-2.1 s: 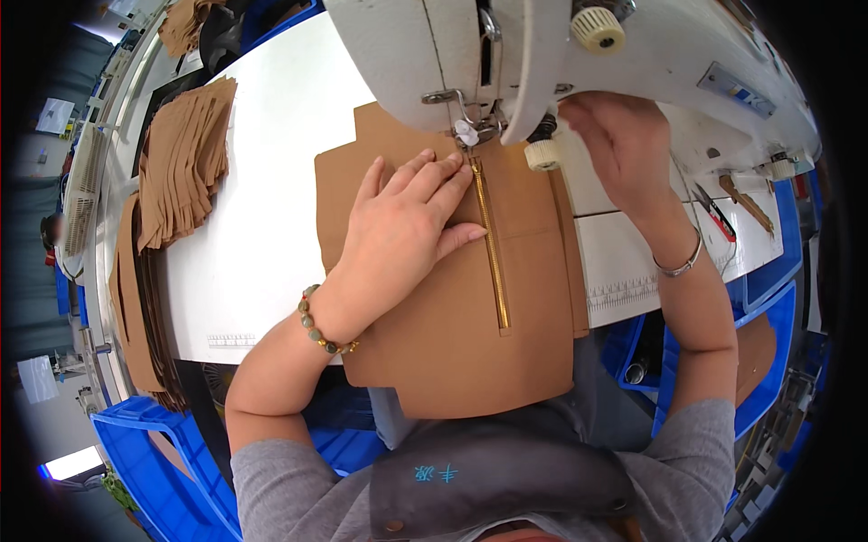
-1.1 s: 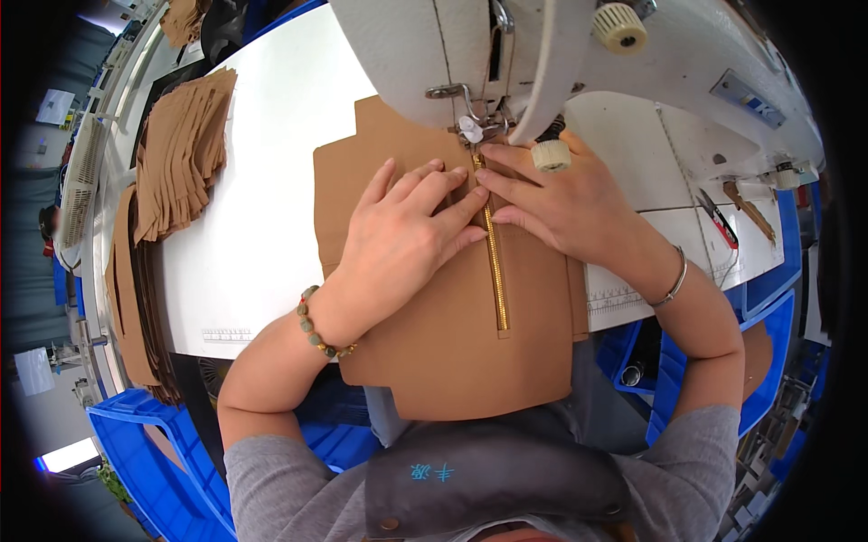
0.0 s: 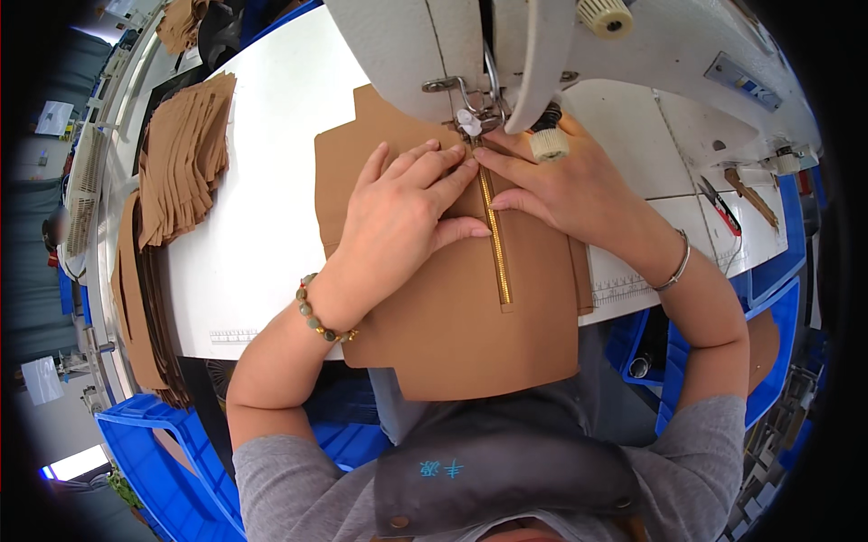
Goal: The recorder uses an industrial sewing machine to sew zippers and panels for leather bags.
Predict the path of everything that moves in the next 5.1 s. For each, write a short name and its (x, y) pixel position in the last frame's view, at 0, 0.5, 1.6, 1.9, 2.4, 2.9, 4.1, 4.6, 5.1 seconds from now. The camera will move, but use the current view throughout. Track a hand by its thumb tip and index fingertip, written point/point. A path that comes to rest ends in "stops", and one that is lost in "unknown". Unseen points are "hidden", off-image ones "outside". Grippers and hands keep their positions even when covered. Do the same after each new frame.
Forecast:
brown leather panel with gold zipper: (449, 234) (449, 227) (450, 211) (448, 208) (452, 208) (452, 207) (448, 212) (449, 195) (442, 153)
right hand: (496, 206)/(484, 157) (495, 197)/(487, 153) (538, 316)/(543, 304) (522, 321)/(512, 302) (517, 334)/(505, 321) (515, 336)/(506, 322) (528, 326)/(526, 309) (516, 294)/(504, 205) (506, 245)/(494, 168)

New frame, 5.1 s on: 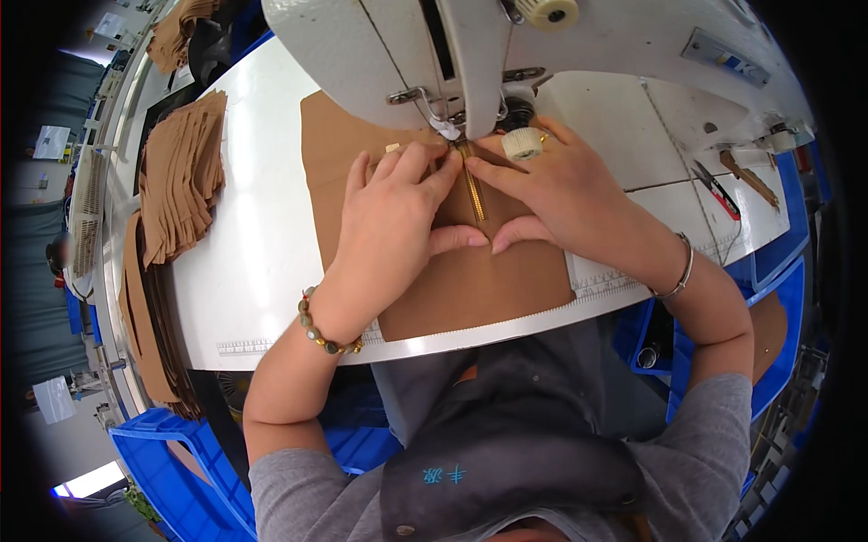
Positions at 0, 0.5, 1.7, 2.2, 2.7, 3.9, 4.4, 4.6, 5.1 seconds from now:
brown leather panel with gold zipper: (429, 157) (431, 157) (415, 124) (406, 115) stops
left hand: (476, 242)/(451, 157) (476, 270)/(465, 212) (477, 230)/(457, 165) (475, 220)/(456, 156) (477, 225)/(456, 162) (475, 215)/(453, 154) (481, 206)/(458, 153) stops
right hand: (499, 244)/(481, 168) (508, 270)/(493, 217) (498, 222)/(483, 169) (498, 205)/(486, 158) (492, 210)/(481, 163) (496, 203)/(490, 164) unknown

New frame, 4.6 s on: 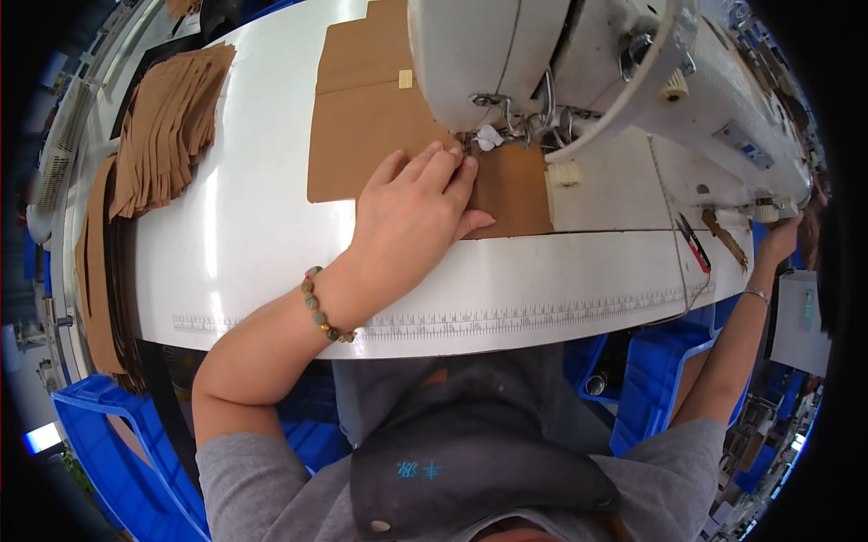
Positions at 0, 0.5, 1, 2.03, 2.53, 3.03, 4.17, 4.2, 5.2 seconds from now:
brown leather panel with gold zipper: (420, 111) (422, 113) (422, 111) (533, 180) (539, 177) (549, 172) (525, 158) (525, 158) (511, 162)
left hand: (478, 218)/(468, 162) (481, 215)/(468, 161) (485, 223)/(474, 169) (414, 220)/(448, 208) (494, 217)/(521, 179) (504, 196)/(516, 179) (418, 192)/(457, 181) (418, 194)/(459, 181) (435, 208)/(464, 166)

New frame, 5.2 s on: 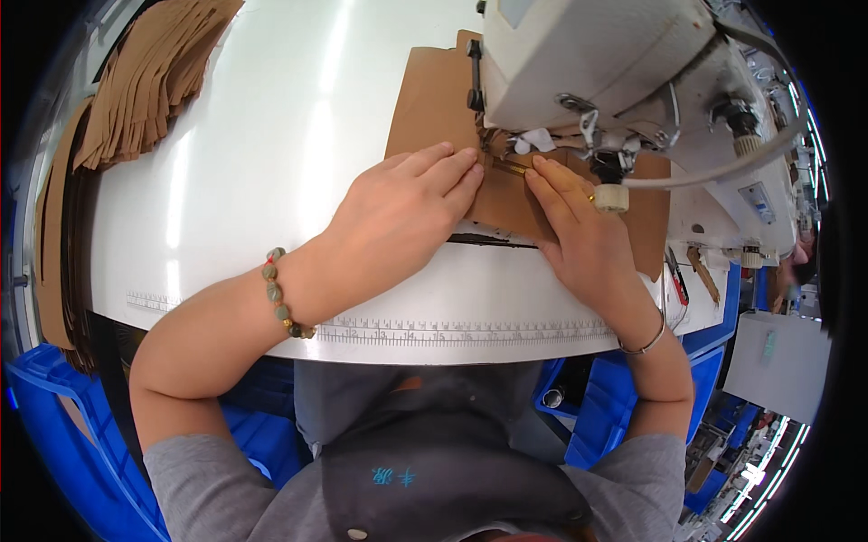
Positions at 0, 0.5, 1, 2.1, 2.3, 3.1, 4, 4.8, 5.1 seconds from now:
brown leather panel with gold zipper: (522, 169) (518, 158) (515, 160) (512, 158) (514, 158) (557, 175) (550, 173) stops
left hand: (436, 204)/(475, 164) (451, 199)/(480, 163) (457, 203)/(479, 169) (460, 205)/(478, 168) (456, 206)/(478, 171) (463, 217)/(467, 166) (467, 207)/(475, 161) stops
right hand: (535, 235)/(528, 174) (820, 222)/(819, 225) (797, 247)/(791, 247) (791, 247)/(782, 241) (780, 250)/(778, 238) (505, 204)/(515, 177) (496, 204)/(517, 188) stops

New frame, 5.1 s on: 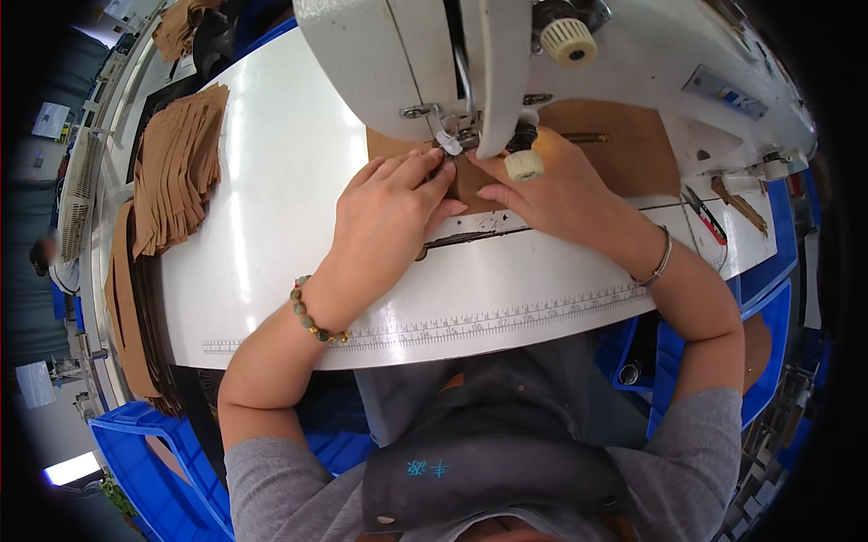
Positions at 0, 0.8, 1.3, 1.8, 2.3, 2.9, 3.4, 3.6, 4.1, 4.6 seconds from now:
brown leather panel with gold zipper: (526, 150) (522, 258) (521, 263) (516, 262) (518, 261) (518, 260) (519, 260) (519, 256) (520, 253) (519, 242)
left hand: (454, 206)/(448, 169) (435, 223)/(432, 176) (456, 244)/(438, 176) (454, 251)/(441, 172) (458, 251)/(448, 176) (462, 255)/(442, 181) (462, 259)/(452, 181) (462, 257)/(451, 178) (460, 248)/(450, 175) (426, 293)/(422, 249)
right hand: (486, 199)/(501, 177) (486, 246)/(484, 189) (482, 249)/(477, 188) (475, 250)/(472, 188) (479, 246)/(478, 176) (484, 258)/(479, 177) (482, 256)/(477, 176) (483, 254)/(476, 175) (483, 255)/(477, 175) (511, 370)/(484, 328)

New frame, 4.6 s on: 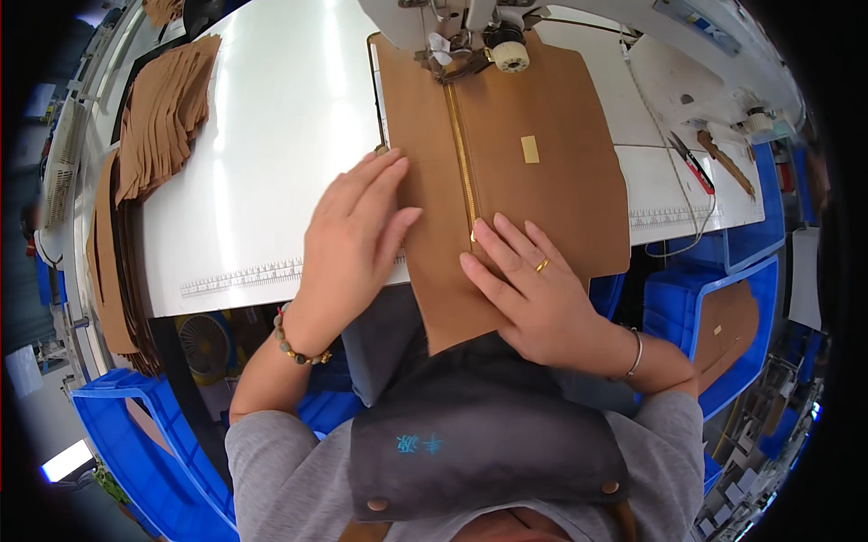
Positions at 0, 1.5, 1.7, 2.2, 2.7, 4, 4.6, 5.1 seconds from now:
brown leather panel with gold zipper: (507, 165) (535, 155) (544, 150) (543, 152) (526, 160) (500, 164) (502, 164) (497, 133)
left hand: (412, 216)/(409, 169) (473, 280)/(472, 273) (479, 276)/(473, 273) (478, 287)/(475, 279) (464, 291)/(478, 262) (455, 253)/(445, 169) (458, 260)/(457, 169) (452, 212)/(445, 125)
right hand: (500, 302)/(472, 252) (639, 171)/(623, 138) (604, 206)/(599, 169) (603, 191)/(598, 158) (594, 129)/(588, 101) (487, 236)/(479, 174) (490, 246)/(475, 165) (475, 200)/(465, 126)

